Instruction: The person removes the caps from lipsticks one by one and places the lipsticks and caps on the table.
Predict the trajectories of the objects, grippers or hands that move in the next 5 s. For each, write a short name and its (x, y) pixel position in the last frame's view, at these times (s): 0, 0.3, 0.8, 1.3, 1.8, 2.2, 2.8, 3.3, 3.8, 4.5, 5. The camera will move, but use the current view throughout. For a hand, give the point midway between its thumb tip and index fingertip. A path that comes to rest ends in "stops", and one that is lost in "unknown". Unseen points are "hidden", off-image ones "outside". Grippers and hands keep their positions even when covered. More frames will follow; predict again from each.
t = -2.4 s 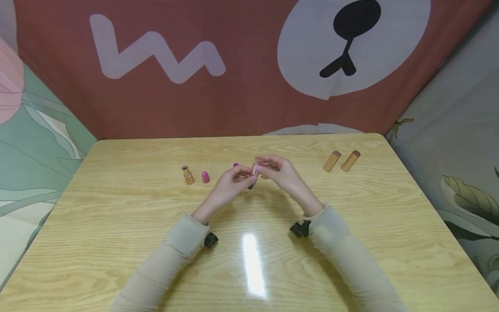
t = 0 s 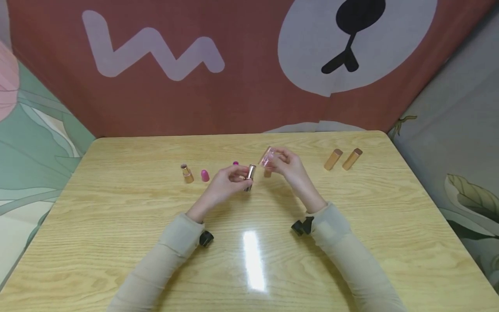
shiny gold lipstick with red tip: (249, 178) (245, 175) (235, 172) (221, 167) (207, 163) (198, 161) (184, 158) (176, 156) (168, 157) (168, 165) (172, 170)
clear pink lipstick cap: (267, 157) (269, 156) (276, 155) (281, 155) (285, 156) (287, 159) (287, 162) (287, 164) stops
left hand: (253, 177) (249, 175) (239, 169) (225, 165) (211, 162) (202, 159) (187, 154) (178, 152) (170, 153) (169, 160) (173, 165)
right hand: (272, 152) (275, 151) (281, 149) (283, 151) (288, 153) (289, 156) (289, 159) (290, 162) stops

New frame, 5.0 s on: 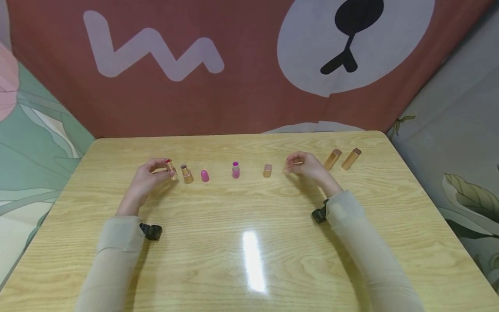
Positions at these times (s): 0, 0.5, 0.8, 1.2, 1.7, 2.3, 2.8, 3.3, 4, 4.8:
left hand: (173, 166) (175, 169) (174, 171) (173, 172) (174, 172) (173, 172) (174, 173) (174, 173) (171, 168) (161, 153)
right hand: (289, 165) (289, 165) (290, 165) (290, 165) (290, 163) (294, 157) (305, 151) (319, 146) (335, 145) (340, 150)

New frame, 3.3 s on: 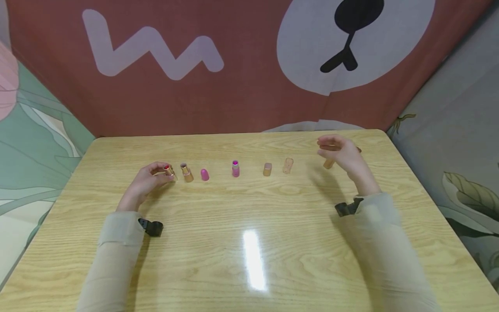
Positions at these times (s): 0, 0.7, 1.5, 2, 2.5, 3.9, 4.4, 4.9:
square rose-gold lipstick body: (329, 164) (329, 164) (329, 164) (330, 161) (330, 161) (306, 161) (296, 162) (285, 165)
square rose-gold lipstick cap: (336, 152) (336, 152) (336, 152) (336, 153) (335, 152) (315, 151) (307, 152) (296, 155)
left hand: (174, 172) (171, 167) (160, 152) (163, 149) (169, 148) (204, 153) (224, 160) (242, 169)
right hand: (319, 145) (334, 144) (340, 149) (337, 151) (338, 150) (320, 148) (312, 149) (301, 152)

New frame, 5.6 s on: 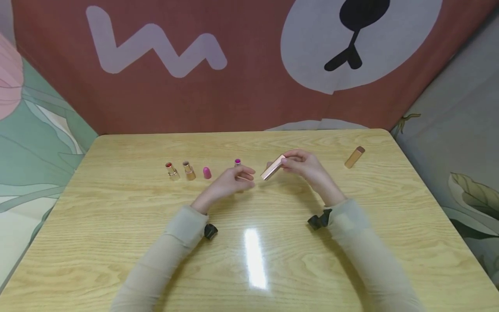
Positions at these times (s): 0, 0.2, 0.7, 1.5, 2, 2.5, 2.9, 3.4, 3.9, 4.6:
square rose-gold lipstick body: (270, 172) (264, 175) (259, 176) (255, 179) (256, 177) (256, 176) (257, 177) stops
square rose-gold lipstick cap: (280, 161) (275, 163) (268, 166) (262, 164) stops
left hand: (256, 179) (258, 180) (262, 178) (262, 175) stops
right hand: (285, 159) (280, 161) (272, 163) (265, 165) (264, 163) stops

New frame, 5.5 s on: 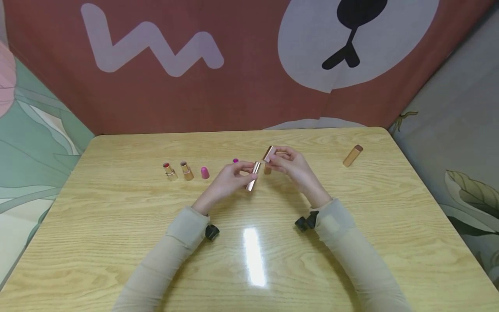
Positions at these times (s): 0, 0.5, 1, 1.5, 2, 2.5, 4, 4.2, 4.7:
square rose-gold lipstick body: (253, 177) (249, 174) (243, 172) (238, 169) (231, 165) (223, 160) (186, 153) (179, 152) (161, 154)
square rose-gold lipstick cap: (269, 154) (272, 154) (273, 154) (277, 155) (279, 154) (282, 154) (297, 150) (299, 150) (301, 150)
left hand: (259, 171) (254, 167) (247, 167) (241, 163) (236, 160) (226, 153) (188, 145) (181, 144) (163, 146)
right hand: (273, 153) (276, 152) (277, 153) (280, 154) (282, 153) (284, 152) (299, 147) (300, 146) (304, 147)

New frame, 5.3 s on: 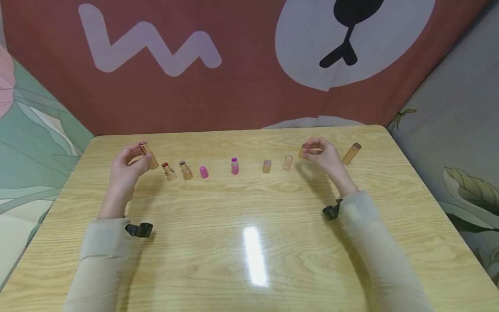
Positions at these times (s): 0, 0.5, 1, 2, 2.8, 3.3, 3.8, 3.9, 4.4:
square rose-gold lipstick body: (149, 157) (150, 159) (152, 163) (154, 170) stops
square rose-gold lipstick cap: (303, 151) (304, 154) (305, 158) stops
left hand: (150, 149) (150, 151) (153, 156) (154, 162) (157, 164) stops
right hand: (307, 150) (307, 154) (307, 158) (308, 160) (308, 161) (308, 161) (308, 160) (309, 160) (316, 156)

